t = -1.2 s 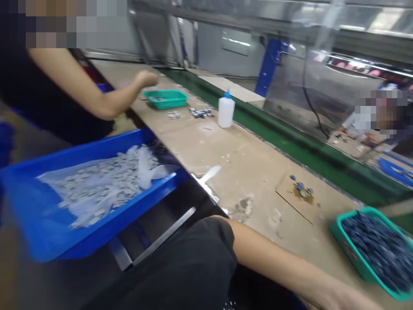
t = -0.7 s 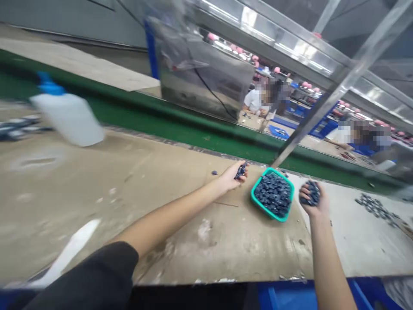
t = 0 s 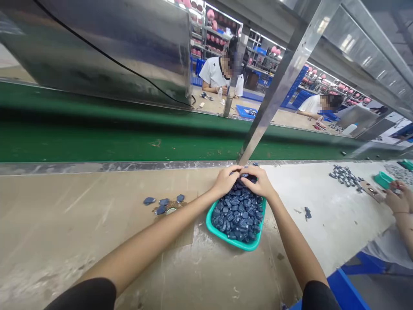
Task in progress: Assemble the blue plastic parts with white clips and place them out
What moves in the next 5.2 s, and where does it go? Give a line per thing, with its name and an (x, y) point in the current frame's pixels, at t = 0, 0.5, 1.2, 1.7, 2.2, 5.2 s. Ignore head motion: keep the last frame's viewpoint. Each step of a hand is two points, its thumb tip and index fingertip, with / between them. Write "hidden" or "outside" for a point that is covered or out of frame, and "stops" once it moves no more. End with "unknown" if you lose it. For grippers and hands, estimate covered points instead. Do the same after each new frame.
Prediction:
green basket of blue parts: (237, 214) (237, 214) (238, 208) (233, 217) (232, 222) (232, 222)
few small blue plastic pieces: (307, 213) (307, 213) (282, 182) (269, 167) hidden hidden
left hand: (237, 176)/(245, 172) (250, 181)/(255, 170) (242, 165)/(240, 154) (231, 172)/(235, 175) (229, 169)/(231, 172) unknown
right hand: (241, 181)/(238, 177) (257, 180)/(251, 184) (300, 204)/(300, 208) (269, 155)/(263, 166) (249, 167)/(251, 168) unknown

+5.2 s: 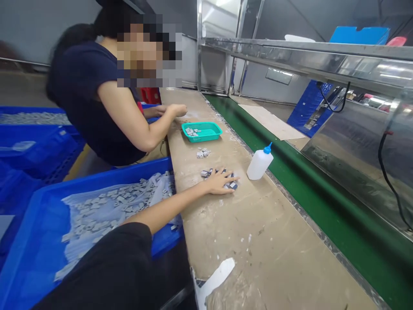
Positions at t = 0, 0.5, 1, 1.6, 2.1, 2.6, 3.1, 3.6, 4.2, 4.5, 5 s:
pile of blue parts with white clips: (219, 178) (226, 186) (247, 205) (275, 223) stops
long blue part with white clip: hidden hidden hidden hidden hidden (270, 241) (281, 246) outside outside outside outside
left hand: (233, 190)/(238, 177) (228, 186)/(233, 173) (261, 209)/(262, 199) (270, 213)/(267, 194) (284, 226)/(281, 206) (273, 249)/(268, 240) (287, 260)/(283, 244) outside outside outside outside

